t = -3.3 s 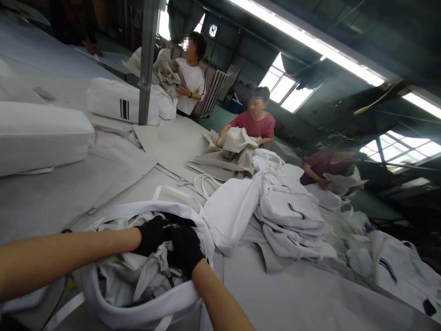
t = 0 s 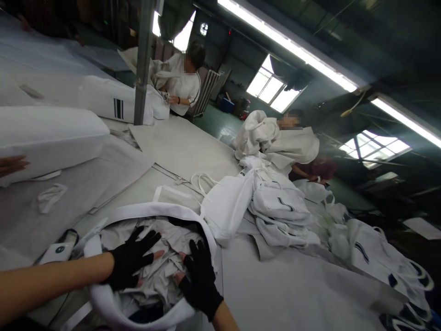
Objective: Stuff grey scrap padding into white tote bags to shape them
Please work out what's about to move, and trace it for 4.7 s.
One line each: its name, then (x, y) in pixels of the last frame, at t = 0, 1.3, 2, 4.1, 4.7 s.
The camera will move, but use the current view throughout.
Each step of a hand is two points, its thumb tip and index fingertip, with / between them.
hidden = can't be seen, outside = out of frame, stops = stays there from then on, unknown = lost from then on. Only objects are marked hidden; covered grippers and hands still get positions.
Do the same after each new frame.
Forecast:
white tote bag: (148, 268) (139, 277) (134, 276) (148, 262) (155, 265)
crumpled grey scrap padding: (153, 268) (142, 282) (141, 283) (160, 291) (166, 294)
left hand: (137, 275)/(163, 250) (162, 245)/(171, 237) (171, 235)/(177, 233) (170, 260)/(184, 256) (160, 263)/(177, 263)
right hand: (182, 274)/(184, 252) (168, 278)/(180, 270) (192, 250)/(190, 240) (212, 245)/(207, 248) (215, 262)/(210, 258)

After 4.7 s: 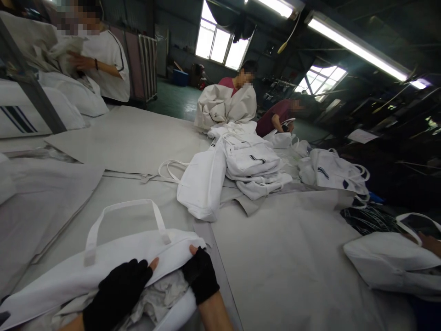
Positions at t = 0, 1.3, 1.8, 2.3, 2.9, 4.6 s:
white tote bag: (117, 287) (123, 297) (122, 294) (123, 302) (124, 301) (137, 301)
crumpled grey scrap padding: (141, 308) (147, 301) (138, 306) (139, 315) (141, 313) hidden
left hand: (129, 279)/(152, 267) (187, 248)/(191, 241) (177, 256)/(193, 248) (181, 257)/(194, 248) (182, 258)/(194, 250) unknown
right hand: (191, 247)/(186, 246) (199, 246)/(200, 235) (203, 251)/(206, 237) unknown

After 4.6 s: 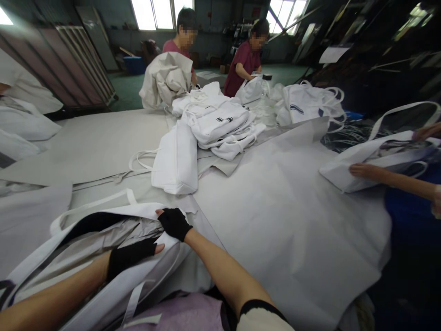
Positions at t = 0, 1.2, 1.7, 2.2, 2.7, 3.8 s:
white tote bag: (100, 267) (93, 266) (93, 272) (103, 257) (98, 265) (78, 271)
crumpled grey scrap padding: hidden (83, 257) (61, 263) (61, 239) (78, 249) (45, 262)
right hand: (157, 210)/(159, 220) (139, 217)/(148, 203) (135, 219)/(134, 218) (137, 231)/(139, 232) (177, 254)/(177, 248) (124, 252)/(123, 252)

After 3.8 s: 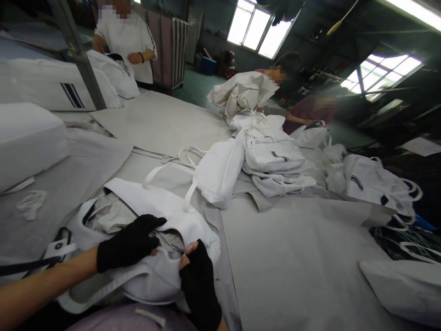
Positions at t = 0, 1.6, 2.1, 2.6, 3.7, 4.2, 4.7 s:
white tote bag: (141, 244) (137, 236) (145, 222) (144, 218) (107, 221) (124, 229) (115, 225)
crumpled grey scrap padding: (124, 221) (137, 236) (141, 223) (144, 214) (109, 219) (125, 224) (106, 215)
left hand: (154, 245)/(158, 240) (180, 193)/(181, 187) (182, 198)/(195, 190) (164, 190)/(175, 179) (81, 234)/(91, 207) (119, 239)/(113, 242) (125, 238)/(124, 235)
right hand: (188, 254)/(186, 253) (213, 227)/(214, 232) (203, 209)/(206, 214) (208, 213)/(211, 208) unknown

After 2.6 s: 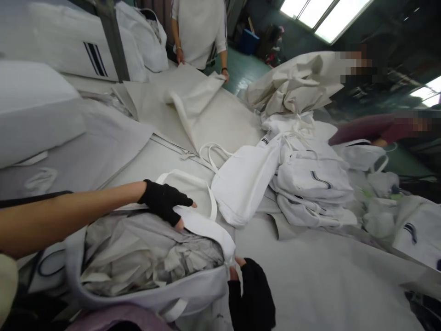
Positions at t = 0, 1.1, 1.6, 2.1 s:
white tote bag: (148, 262) (90, 297) (119, 277) (112, 260)
crumpled grey scrap padding: (148, 256) (93, 295) (122, 269) (103, 241)
left hand: (180, 227)/(194, 203) (50, 312)/(72, 262) (110, 296)/(103, 294) (118, 303)/(119, 283)

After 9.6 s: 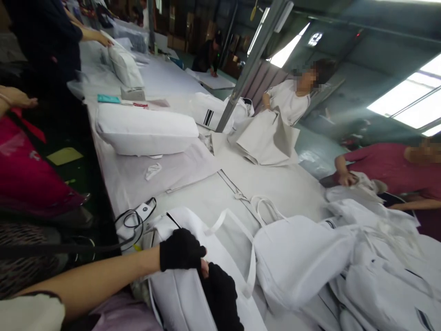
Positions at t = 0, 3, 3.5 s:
white tote bag: (193, 280) hidden (166, 240)

